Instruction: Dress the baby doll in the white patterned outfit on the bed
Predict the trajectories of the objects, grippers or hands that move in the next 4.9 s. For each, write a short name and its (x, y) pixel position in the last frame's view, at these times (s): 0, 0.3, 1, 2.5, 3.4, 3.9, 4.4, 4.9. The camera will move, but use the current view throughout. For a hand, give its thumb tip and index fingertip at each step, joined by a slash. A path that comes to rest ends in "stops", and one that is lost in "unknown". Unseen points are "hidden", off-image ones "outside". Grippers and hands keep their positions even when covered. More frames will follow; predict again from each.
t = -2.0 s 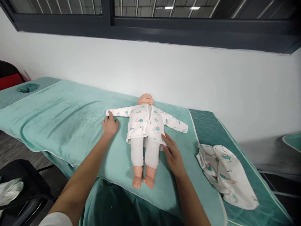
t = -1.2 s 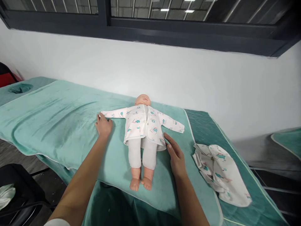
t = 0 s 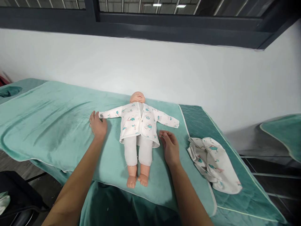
baby doll: (138, 134) (138, 134) (143, 124) (148, 130) stops
white patterned baby shirt: (139, 122) (139, 122) (143, 116) (143, 116) (147, 116) (148, 117) (123, 121) (123, 121)
white patterned baby pants: (213, 163) (213, 163) (213, 163) (213, 163) (213, 163) (213, 163) (213, 163) (208, 156)
left hand: (103, 118)/(99, 112) (116, 119)/(117, 118) (132, 107)/(136, 109) (123, 130)/(123, 127) (130, 126)/(132, 124) (116, 117)/(118, 124) unknown
right hand: (165, 133)/(162, 134) (162, 120)/(157, 120) (161, 112)/(155, 110) (158, 134)/(158, 129) (155, 130)/(152, 127) (171, 125)/(169, 133) (175, 141)/(174, 142) (205, 161)/(217, 153)

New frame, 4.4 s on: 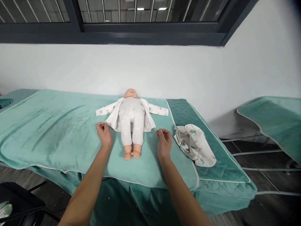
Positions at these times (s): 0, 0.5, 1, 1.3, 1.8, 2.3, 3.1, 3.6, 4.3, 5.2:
white patterned baby pants: (194, 144) (190, 140) (153, 140) (139, 143) (129, 144) (119, 170) (138, 146) (128, 150) (134, 145) (134, 163)
right hand: (161, 131)/(161, 131) (188, 144)/(197, 136) (166, 138)/(162, 129) (155, 137)/(145, 139) (156, 153)/(144, 153) (134, 123)/(142, 117) (151, 101)/(145, 112) (137, 121)/(132, 122) (141, 114)/(134, 113) (142, 152)/(141, 145)

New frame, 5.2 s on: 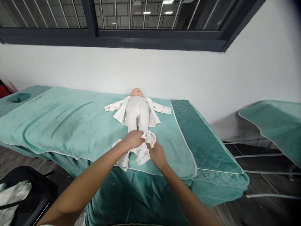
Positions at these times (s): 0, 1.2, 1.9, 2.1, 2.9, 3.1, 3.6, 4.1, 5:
white patterned baby pants: (139, 151) (141, 133) (138, 129) (135, 127) (135, 127) (135, 128) (134, 133) (133, 133) (135, 131)
left hand: (145, 139)/(144, 140) (143, 121)/(146, 117) (137, 119)/(137, 114) (132, 119)/(133, 114) (132, 120)/(130, 115) (132, 121)/(131, 116) (130, 117)/(128, 115) (130, 116)/(128, 115) (132, 123)/(132, 114)

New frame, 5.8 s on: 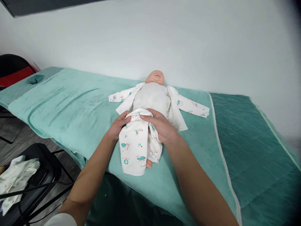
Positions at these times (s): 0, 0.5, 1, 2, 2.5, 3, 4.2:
white patterned baby pants: (138, 140) (138, 142) (138, 139) (145, 155) (146, 164) (139, 161) (142, 162)
left hand: (132, 117)/(129, 119) (136, 131)/(138, 125) (133, 123)/(137, 122) (138, 145)/(139, 144) (134, 169)/(136, 171) (127, 160)/(127, 161) (129, 157)/(132, 156)
right hand: (140, 116)/(140, 115) (138, 118)/(139, 118) (135, 127)/(135, 126) (137, 140)/(138, 141) (142, 145)/(139, 145) (137, 144)/(143, 144) (136, 148)/(143, 147)

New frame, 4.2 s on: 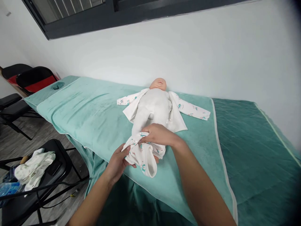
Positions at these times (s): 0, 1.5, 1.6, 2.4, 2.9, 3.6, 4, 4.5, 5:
white patterned baby pants: (143, 153) (144, 137) (143, 138) (145, 136) (146, 137) (146, 138) (147, 133) (149, 129) (148, 129)
left hand: (133, 147)/(135, 148) (128, 141)/(129, 146) (131, 142)/(130, 145) (130, 132)/(129, 131) (125, 123)/(126, 123) (138, 126)/(137, 125) (140, 114)/(136, 115) (141, 105)/(138, 106) (139, 104)/(138, 105)
right hand: (139, 141)/(145, 141) (145, 128)/(143, 129) (145, 128)/(144, 130) (146, 129)/(143, 130) (152, 117)/(153, 117) (147, 121)/(149, 119) (154, 119)/(153, 118) (167, 109)/(167, 113) (166, 109)/(168, 108)

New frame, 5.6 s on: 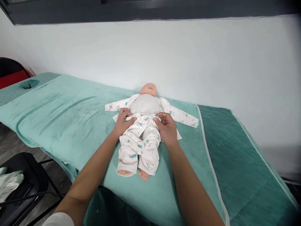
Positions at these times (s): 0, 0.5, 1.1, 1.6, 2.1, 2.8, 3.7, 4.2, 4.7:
left hand: (136, 118)/(131, 118) (128, 110)/(124, 114) (128, 111)/(128, 117) (128, 125)/(131, 118) (130, 123)/(129, 117) (130, 122)/(129, 120) (135, 123)/(134, 116) (135, 119)/(137, 116) (133, 118)/(135, 116)
right hand: (155, 118)/(156, 116) (154, 118)/(158, 116) (158, 120)/(162, 116) (161, 129)/(160, 125) (158, 126)/(160, 122) (157, 124)/(160, 119) (156, 122)/(160, 118) stops

